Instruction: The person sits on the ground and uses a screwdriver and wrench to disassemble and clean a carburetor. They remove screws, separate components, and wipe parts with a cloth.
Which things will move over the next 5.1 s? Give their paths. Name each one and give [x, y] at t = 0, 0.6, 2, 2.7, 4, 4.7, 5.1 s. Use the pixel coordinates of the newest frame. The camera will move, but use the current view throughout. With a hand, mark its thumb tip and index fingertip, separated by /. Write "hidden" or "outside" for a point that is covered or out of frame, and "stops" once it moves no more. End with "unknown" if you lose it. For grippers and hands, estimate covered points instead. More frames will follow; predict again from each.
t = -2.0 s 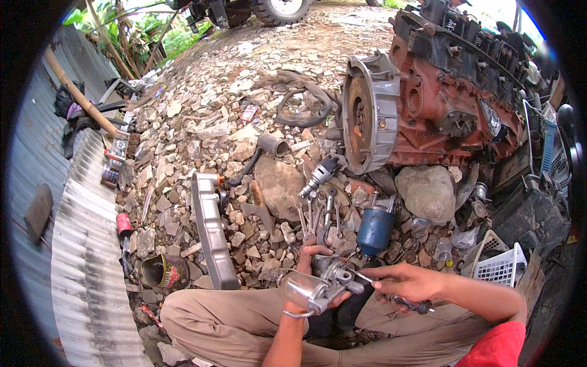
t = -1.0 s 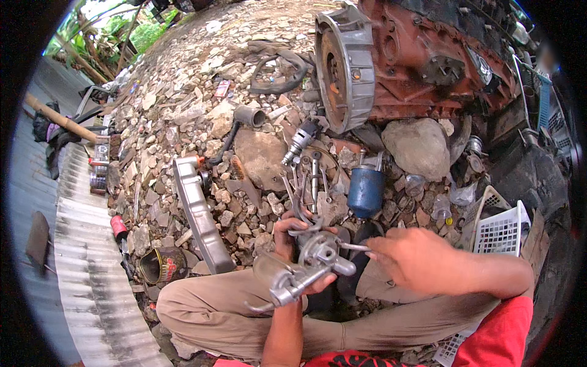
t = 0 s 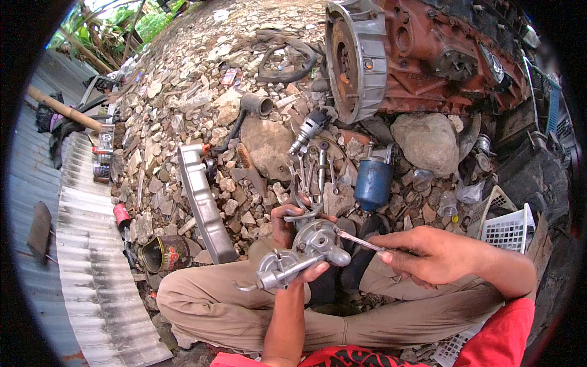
silver metal carburetor with glass bowl: [301, 253] [306, 257] [314, 255] [312, 254] [308, 247] [314, 255] [313, 254]
black-handled screwdriver: [383, 250] [386, 250] [381, 239] [373, 231] [385, 241] [383, 246] [382, 246]
left hand: [327, 265]/[298, 208] [341, 273]/[304, 214] [355, 255]/[319, 214] [350, 254]/[310, 215] [334, 257]/[298, 205] [352, 265]/[311, 213] [350, 265]/[311, 213]
right hand: [386, 258]/[371, 252] [388, 258]/[379, 255] [382, 247]/[383, 239] [392, 249]/[379, 225] [393, 251]/[370, 233] [393, 259]/[375, 240] [395, 262]/[376, 237]

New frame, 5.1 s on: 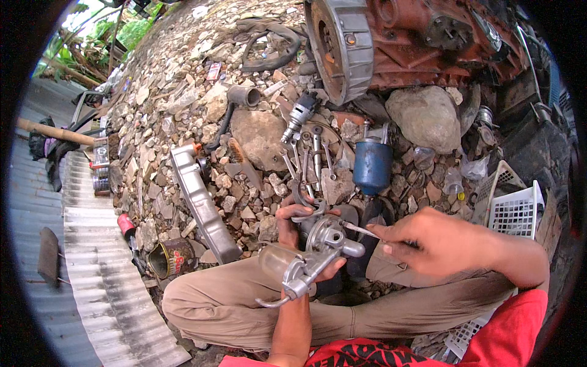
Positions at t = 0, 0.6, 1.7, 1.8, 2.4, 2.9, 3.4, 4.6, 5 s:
silver metal carburetor with glass bowl: [308, 252] [305, 256] [266, 205] [267, 202] [315, 198] [314, 203] [297, 204] [270, 213] [252, 210]
black-handled screwdriver: [383, 239] [383, 242] [394, 195] [396, 194] [391, 172] [387, 174] [376, 192] [331, 226] [331, 226]
left hand: [349, 262]/[304, 208] [345, 263]/[298, 213] [278, 191]/[283, 189] [281, 189]/[286, 188] [347, 203]/[327, 190] [330, 197]/[331, 198] [293, 190]/[303, 189] [247, 223]/[270, 184] [224, 216]/[257, 187]
right hand: [398, 256]/[376, 229] [393, 250]/[367, 235] [398, 206]/[406, 196] [401, 207]/[409, 196] [392, 185]/[394, 171] [396, 186]/[394, 168] [381, 198]/[380, 190] [289, 196]/[294, 189] [300, 235]/[304, 211]

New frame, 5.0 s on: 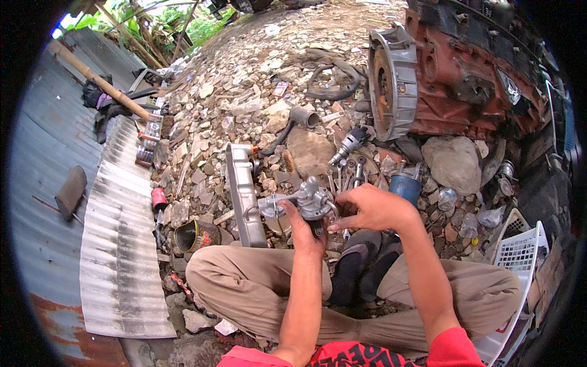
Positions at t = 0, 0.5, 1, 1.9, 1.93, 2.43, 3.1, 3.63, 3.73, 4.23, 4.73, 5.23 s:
silver metal carburetor with glass bowl: [301, 203] [288, 207] [290, 214] [305, 218] [305, 218] [302, 220] [305, 223] [306, 206] [306, 205] [309, 204] [311, 207] [323, 210]
silver combination wrench: [365, 185] [365, 185] [365, 185] [364, 183] [364, 183] [354, 198] [356, 180] [358, 164] [346, 164] [322, 194] [330, 206] [341, 214]
left hand: [277, 200]/[309, 187] [281, 195]/[295, 193] [283, 204]/[294, 201] [298, 208]/[308, 208] [298, 207]/[308, 208] [297, 207]/[305, 208] [300, 211]/[308, 212] [305, 195]/[313, 192] [299, 195]/[314, 191] [295, 194]/[319, 192] [311, 193]/[328, 195] [323, 198]/[337, 202]
right hand: [337, 227]/[343, 211] [323, 218]/[329, 204] [345, 209]/[352, 212] [362, 195]/[367, 191] [362, 195]/[366, 191] [348, 201]/[351, 197] [348, 195]/[359, 182] [367, 173]/[371, 170] [362, 170]/[365, 167] [345, 200]/[348, 192] [356, 208]/[356, 200] [376, 221]/[367, 215]

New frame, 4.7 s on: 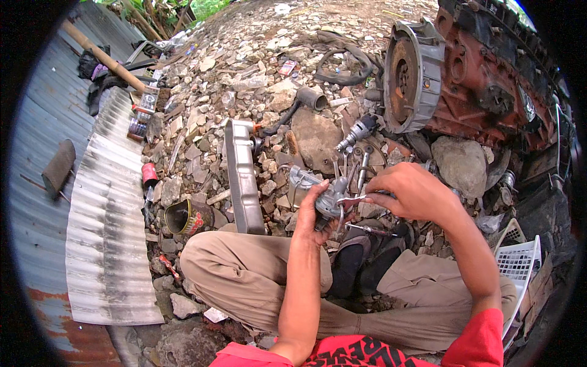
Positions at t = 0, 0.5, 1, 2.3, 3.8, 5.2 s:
silver metal carburetor with glass bowl: [321, 195] [333, 199] [331, 197] [352, 237] [359, 218] [326, 202]
silver combination wrench: [361, 199] [368, 209] [376, 217] [392, 259] hidden [380, 200]
left hand: [324, 180]/[339, 184] [335, 186]/[348, 192] [342, 190]/[349, 191] [371, 246]/[358, 206] [380, 222]/[365, 193] [332, 191]/[342, 187]
right hand: [374, 201]/[373, 192] [392, 215]/[382, 208] [382, 216]/[386, 223] [393, 257]/[399, 271] [391, 238]/[407, 239] [375, 205]/[371, 216]

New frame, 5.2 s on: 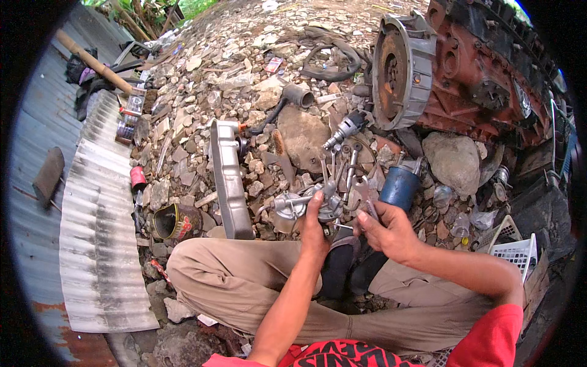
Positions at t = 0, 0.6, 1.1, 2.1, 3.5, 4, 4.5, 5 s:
silver metal carburetor with glass bowl: [312, 204] [323, 208] [317, 207] [325, 206] [327, 206] [332, 206] [321, 204] [321, 204]
silver combination wrench: [368, 202] [366, 212] [359, 213] [371, 225] [354, 174] [358, 154] [359, 155] [354, 173]
left hand: [318, 193]/[328, 187] [330, 199]/[338, 196] [322, 195]/[335, 193] [340, 200]/[343, 204] [312, 196]/[334, 197] [313, 195]/[331, 190] [306, 195]/[323, 187] [304, 197]/[323, 188]
right hand: [362, 207]/[359, 218] [349, 223]/[351, 227] [356, 220]/[362, 214] [373, 232]/[378, 225] [345, 179]/[349, 173] [350, 177]/[352, 170] [359, 175]/[362, 181] [359, 187]/[357, 179]

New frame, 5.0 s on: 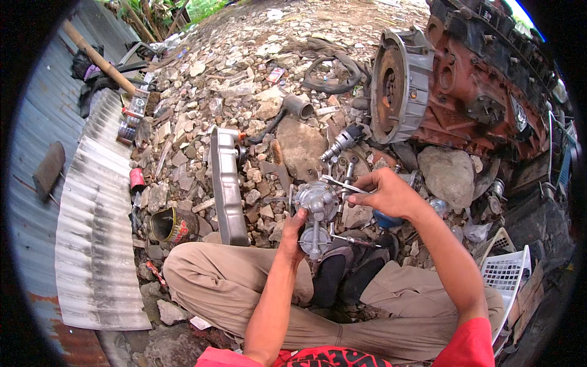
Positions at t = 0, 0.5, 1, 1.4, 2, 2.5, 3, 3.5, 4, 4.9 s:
silver metal carburetor with glass bowl: [316, 215] [320, 211] [314, 210] [319, 211] [316, 213] [317, 217] [327, 216] [317, 213] [321, 216] [299, 210]
silver combination wrench: [349, 186] [358, 164] [354, 165] [350, 172] [356, 172] [348, 189] [360, 173] [358, 176] [349, 189] [353, 202]
left hand: [300, 207]/[319, 199] [309, 204]/[318, 197] [304, 207]/[315, 197] [325, 217]/[307, 203] [301, 204]/[318, 196] [300, 203]/[318, 198] [320, 211]/[323, 202] [303, 202]/[319, 198] [309, 204]/[323, 203] [280, 201]/[301, 198]
right hand: [353, 200]/[352, 192] [362, 173]/[353, 170] [350, 176]/[350, 174] [346, 186]/[350, 190] [352, 182]/[347, 177] [349, 198]/[352, 185] [352, 192]/[355, 189] [354, 194]/[352, 190] [355, 202]/[352, 195] [346, 208]/[350, 205]

